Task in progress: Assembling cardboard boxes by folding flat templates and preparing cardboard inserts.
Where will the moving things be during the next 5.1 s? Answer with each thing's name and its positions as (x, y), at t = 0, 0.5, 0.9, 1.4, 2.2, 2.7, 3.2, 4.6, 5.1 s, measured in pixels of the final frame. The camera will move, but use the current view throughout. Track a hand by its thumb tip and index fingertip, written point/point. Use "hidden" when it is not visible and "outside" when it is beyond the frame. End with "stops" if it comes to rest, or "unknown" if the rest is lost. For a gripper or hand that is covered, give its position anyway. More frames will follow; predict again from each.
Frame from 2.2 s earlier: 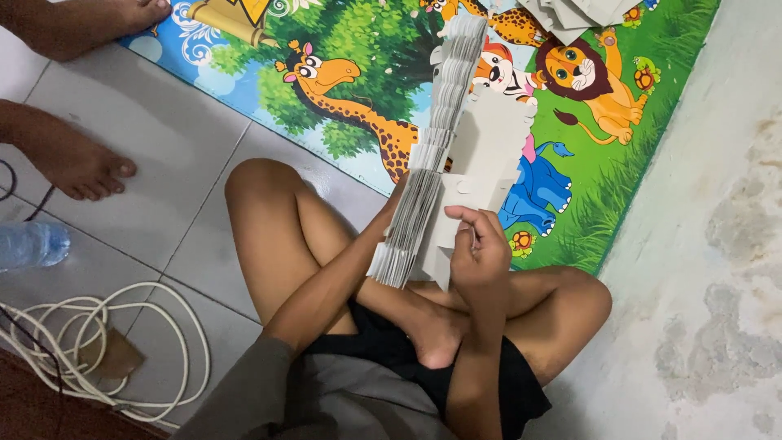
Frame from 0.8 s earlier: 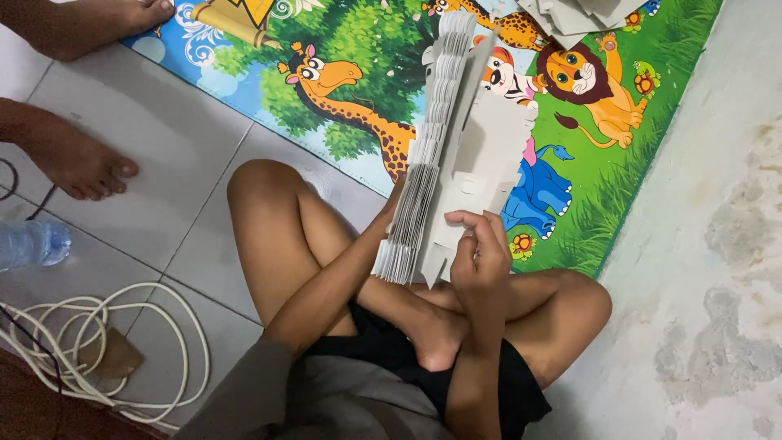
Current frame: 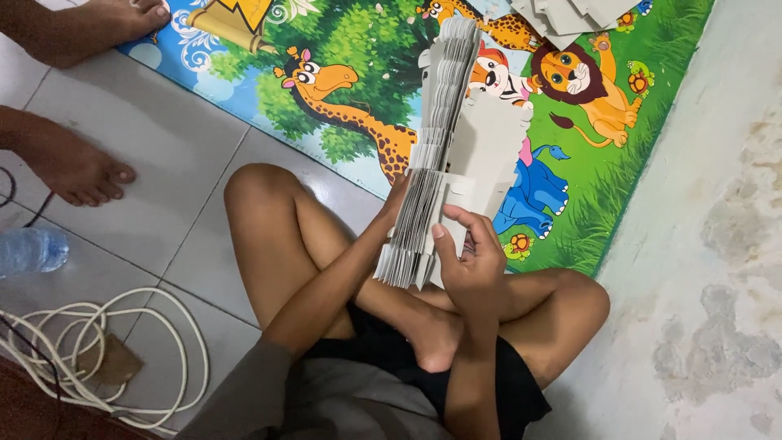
left hand: (412, 165)/(427, 172) (416, 163)/(425, 180) (418, 166)/(430, 175) (419, 162)/(419, 171) (416, 168)/(415, 172) (426, 156)/(427, 166) (426, 158)/(418, 158) (425, 154)/(427, 165) (417, 165)/(420, 173)
right hand: (439, 226)/(446, 209) (465, 235)/(442, 214) (431, 229)/(449, 207) (460, 231)/(478, 215) (463, 234)/(436, 224) (432, 231)/(444, 208) (444, 227)/(445, 208) (435, 229)/(445, 206) (464, 233)/(500, 193)

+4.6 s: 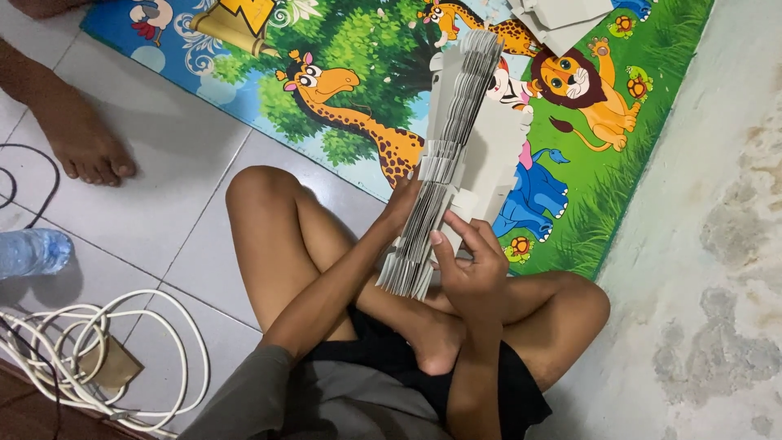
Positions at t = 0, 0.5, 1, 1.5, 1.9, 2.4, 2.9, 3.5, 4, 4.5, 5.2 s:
left hand: (426, 157)/(427, 169) (418, 169)/(420, 176) (424, 162)/(432, 178) (422, 151)/(438, 172) (419, 153)/(433, 173) (423, 161)/(424, 170) (418, 157)/(432, 173) (416, 158)/(431, 172) (430, 153)/(438, 174) stops
right hand: (436, 233)/(446, 209) (465, 236)/(501, 197) (442, 234)/(443, 218) (445, 227)/(445, 221) (441, 227)/(446, 222) (463, 238)/(445, 232) (433, 235)/(445, 212) (455, 239)/(460, 213) (454, 234)/(447, 216) (438, 232)/(448, 218) (450, 230)/(451, 219)

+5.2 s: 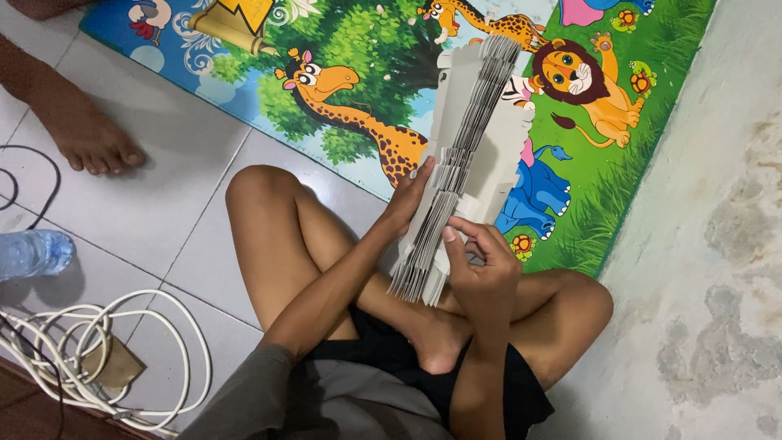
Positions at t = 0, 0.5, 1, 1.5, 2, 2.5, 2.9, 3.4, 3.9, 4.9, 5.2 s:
left hand: (433, 151)/(443, 173) (433, 153)/(438, 170) (433, 153)/(439, 171) (435, 150)/(441, 173) (433, 150)/(444, 175) (432, 149)/(445, 171) (426, 153)/(439, 174) (427, 154)/(439, 174) (430, 150)/(442, 172) (428, 159)/(420, 174) (414, 160)/(422, 176)
right hand: (451, 229)/(452, 218) (458, 226)/(456, 225) (464, 233)/(489, 229) (463, 233)/(457, 214) (449, 230)/(453, 211) (451, 230)/(455, 211) (455, 233)/(477, 214) (458, 232)/(464, 233) (461, 232)/(455, 224) (466, 252)/(440, 219) (439, 239)/(442, 210)

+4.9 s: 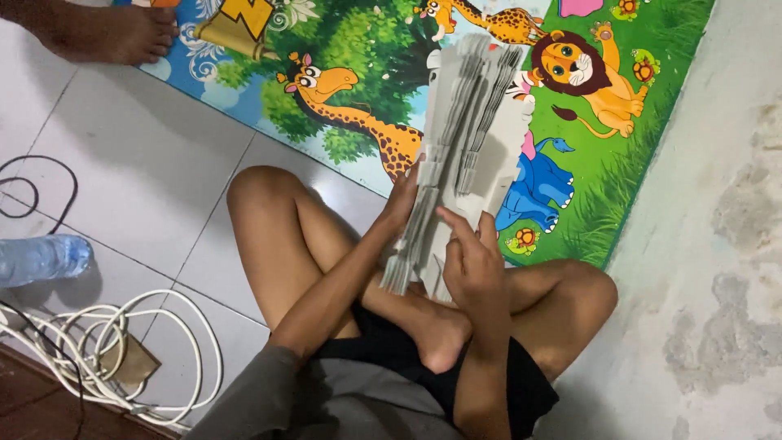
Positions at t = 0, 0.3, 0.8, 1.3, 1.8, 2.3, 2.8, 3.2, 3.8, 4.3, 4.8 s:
left hand: (424, 151)/(419, 167) (411, 153)/(420, 169) (433, 140)/(442, 163) (422, 150)/(437, 164) (417, 147)/(434, 156) (422, 148)/(432, 161) (424, 141)/(438, 158) (421, 144)/(438, 159) (424, 143)/(431, 149) (425, 144)/(427, 152) (423, 143)/(433, 155)
right hand: (461, 240)/(434, 209) (433, 228)/(436, 200) (424, 232)/(442, 195) (443, 226)/(450, 196) (454, 234)/(426, 221) (454, 229)/(430, 215) (430, 229)/(436, 199) (418, 237)/(433, 201) (449, 236)/(429, 210) (444, 232)/(433, 206) (423, 233)/(432, 209)

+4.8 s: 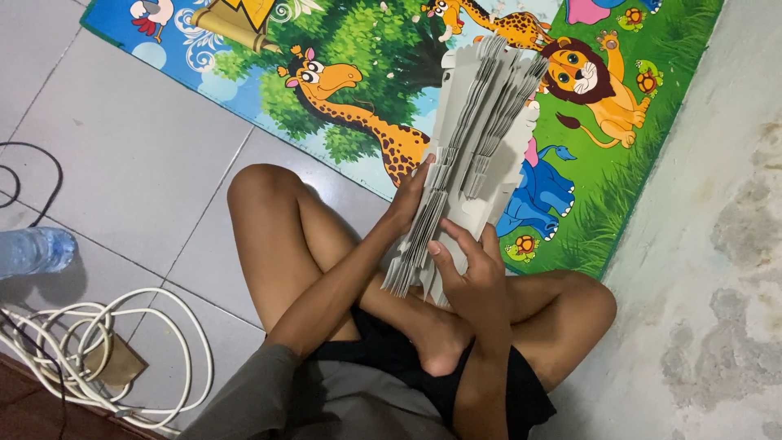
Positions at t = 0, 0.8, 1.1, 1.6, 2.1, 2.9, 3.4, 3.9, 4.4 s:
right hand: (433, 244)/(442, 220) (466, 251)/(442, 219) (430, 241)/(446, 216) (438, 237)/(450, 210) (464, 246)/(419, 238) (429, 244)/(437, 220) (444, 236)/(440, 228) (444, 234)/(442, 231) (452, 235)/(456, 223)

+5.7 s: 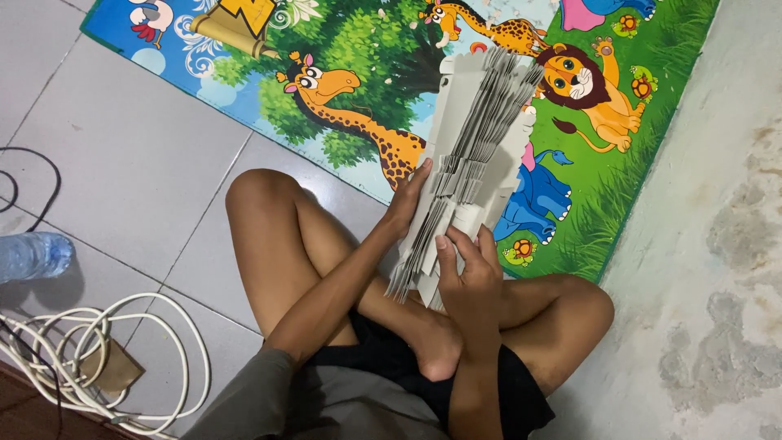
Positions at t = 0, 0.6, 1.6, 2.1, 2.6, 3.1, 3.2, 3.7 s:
right hand: (443, 237)/(444, 226) (450, 245)/(478, 203) (436, 239)/(445, 219) (444, 239)/(449, 219) (456, 241)/(453, 256) (425, 240)/(440, 237) stops

